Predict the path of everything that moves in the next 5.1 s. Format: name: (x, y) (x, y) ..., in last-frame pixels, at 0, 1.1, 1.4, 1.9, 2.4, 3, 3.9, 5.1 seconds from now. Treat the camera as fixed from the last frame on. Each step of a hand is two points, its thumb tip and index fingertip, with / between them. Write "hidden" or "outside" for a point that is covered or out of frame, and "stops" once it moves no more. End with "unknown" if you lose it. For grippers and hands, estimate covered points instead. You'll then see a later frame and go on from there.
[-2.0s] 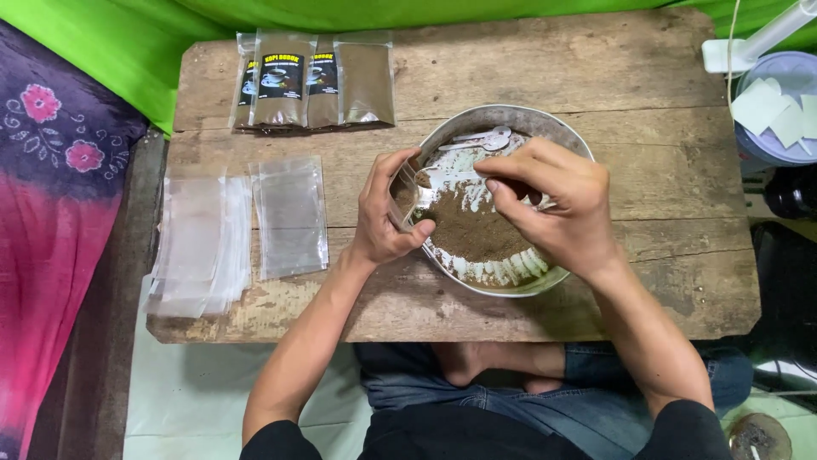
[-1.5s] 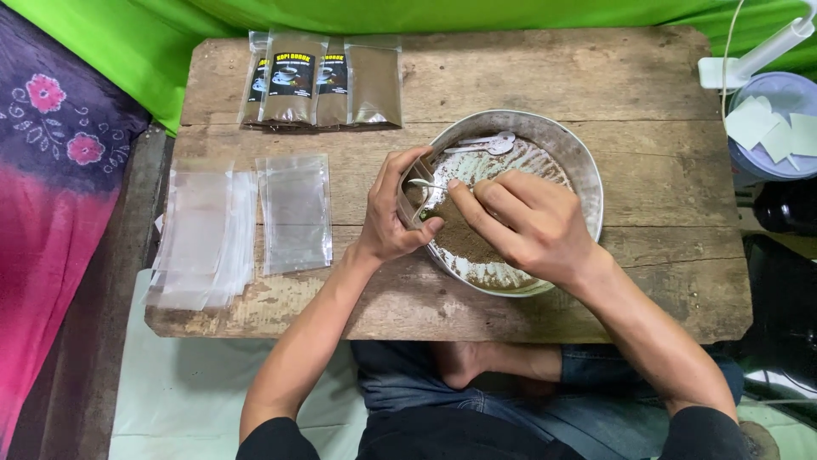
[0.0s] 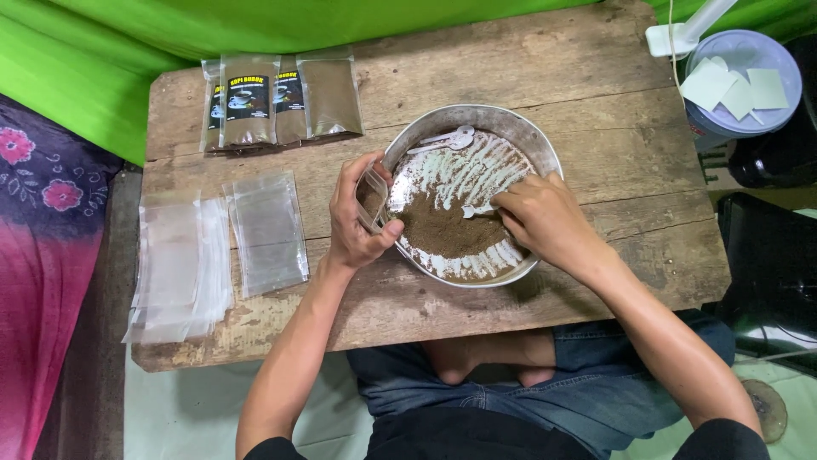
small white plastic spoon: (480, 210) (498, 209) (478, 213) (482, 207) (483, 197) (441, 180) (387, 189) (501, 210)
right hand: (504, 210)/(497, 206) (523, 206)/(514, 200) (503, 217)/(493, 210) (507, 210)/(497, 203) (513, 201)/(503, 193) (484, 179)/(469, 174) (419, 189)/(411, 190) (527, 220)/(517, 202)

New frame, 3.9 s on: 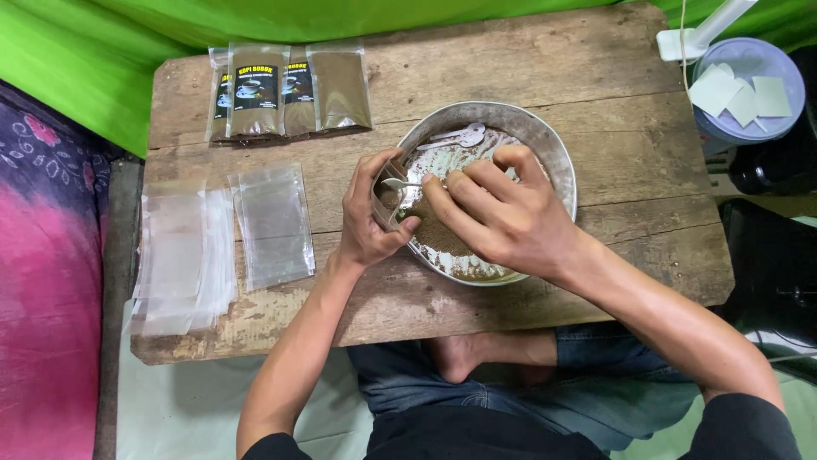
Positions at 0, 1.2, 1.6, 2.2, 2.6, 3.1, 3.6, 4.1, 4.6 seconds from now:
small white plastic spoon: (405, 184) (515, 208) (517, 222) (516, 223) (514, 221) (505, 217) (511, 199) (453, 180) (413, 185)
right hand: (439, 185)/(430, 185) (542, 218)/(532, 200) (539, 221)/(528, 217) (540, 225)/(529, 215) (536, 222)/(533, 222) (527, 215)/(525, 218) (541, 205)/(534, 198) (492, 191)/(482, 182) (452, 190)/(438, 180)

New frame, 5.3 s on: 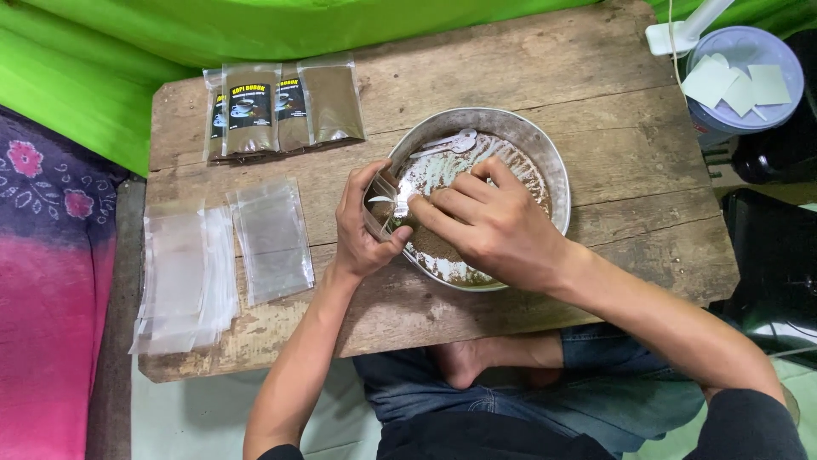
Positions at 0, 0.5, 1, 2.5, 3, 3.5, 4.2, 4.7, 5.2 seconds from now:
small white plastic spoon: (388, 199) (390, 198) (388, 197) (439, 184) (419, 202) (417, 196) (417, 204) (411, 216) (429, 188)
right hand: (431, 218)/(412, 198) (433, 219)/(414, 195) (436, 216)/(410, 190) (468, 177)/(452, 165) (437, 196)/(419, 186) (439, 181)/(422, 171) (435, 195)/(417, 187) (431, 206)/(412, 199) (440, 172)/(428, 173)

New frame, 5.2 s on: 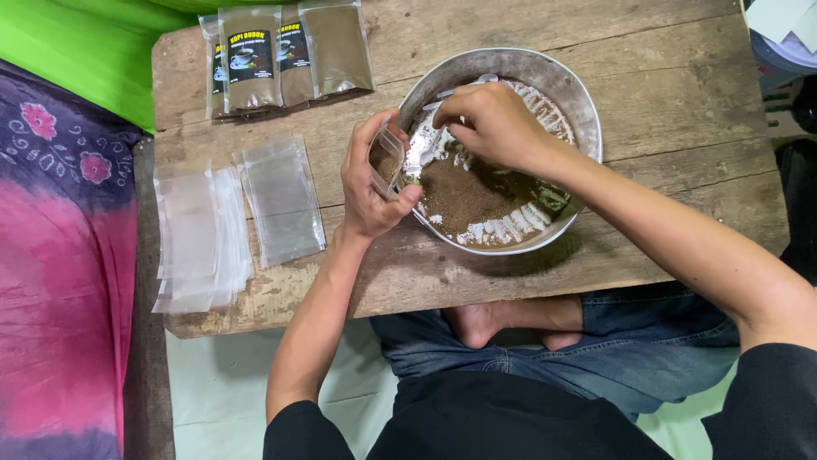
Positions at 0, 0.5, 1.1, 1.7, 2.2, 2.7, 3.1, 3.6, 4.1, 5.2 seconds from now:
small white plastic spoon: (440, 142) (442, 161) (449, 138) (438, 144) (420, 158) (428, 196) (428, 184) (429, 191) (436, 198) (455, 223)
right hand: (453, 123)/(439, 126) (462, 135)/(449, 135) (478, 110)/(464, 116) (469, 130)/(454, 119) (446, 149)/(431, 137) (452, 183)/(437, 176) (446, 167)/(434, 162) (452, 184)/(440, 176) (455, 189)/(445, 181) (494, 220)/(479, 216)

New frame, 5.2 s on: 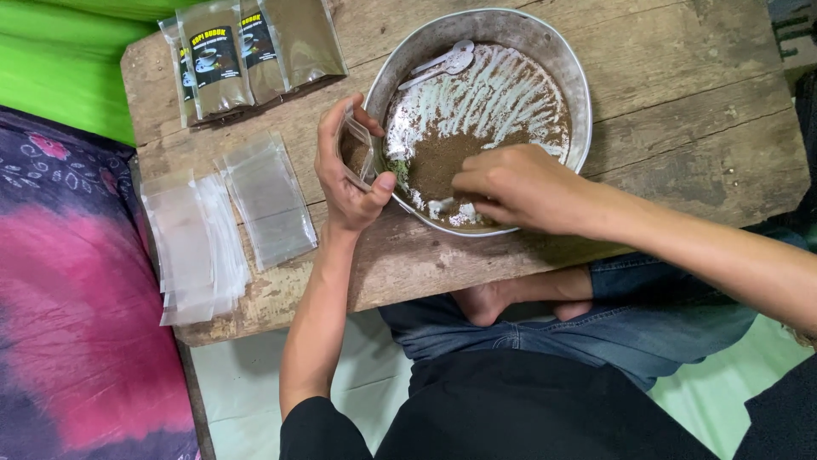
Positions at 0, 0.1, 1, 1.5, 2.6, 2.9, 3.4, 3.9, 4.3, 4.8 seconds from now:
small white plastic spoon: (442, 204) (448, 212) (451, 189) (445, 196) (454, 185) (429, 193) (439, 164) (458, 165) (481, 173) (488, 169)
right hand: (482, 197)/(466, 193) (486, 204)/(467, 200) (492, 184)/(477, 184) (483, 198)/(471, 194) (498, 173)/(490, 178) (459, 188)/(452, 190) (472, 169)/(464, 165) (493, 165)/(485, 166) (523, 159)/(515, 165) (529, 148)/(527, 148)

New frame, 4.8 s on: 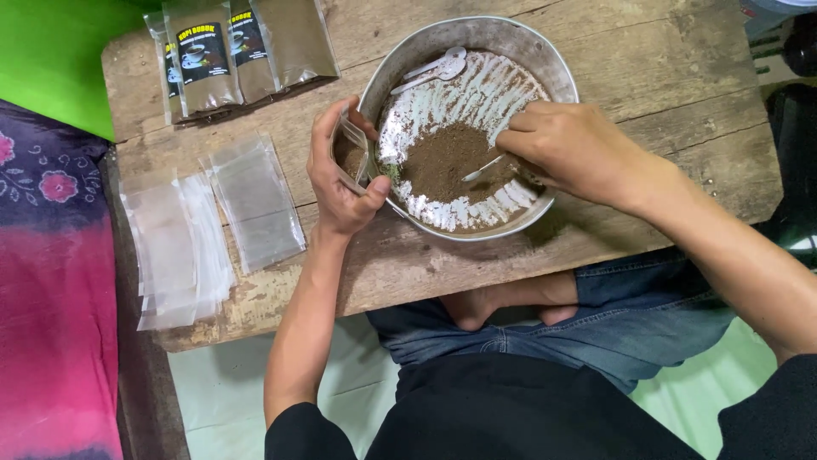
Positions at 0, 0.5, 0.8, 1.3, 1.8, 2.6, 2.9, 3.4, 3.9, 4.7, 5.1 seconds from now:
small white plastic spoon: (481, 170) (490, 178) (475, 159) (502, 180) (511, 160) (518, 133) hidden hidden hidden (476, 118) (472, 112)
right hand: (521, 151)/(520, 150) (528, 148)/(517, 140) (505, 150)/(503, 134) (528, 148)/(519, 144) (527, 129)/(517, 127) (514, 93)/(524, 95) (490, 132)/(488, 122) (529, 111)/(525, 115) (532, 136)/(523, 145) (485, 106)/(470, 102) (480, 98)/(467, 96)

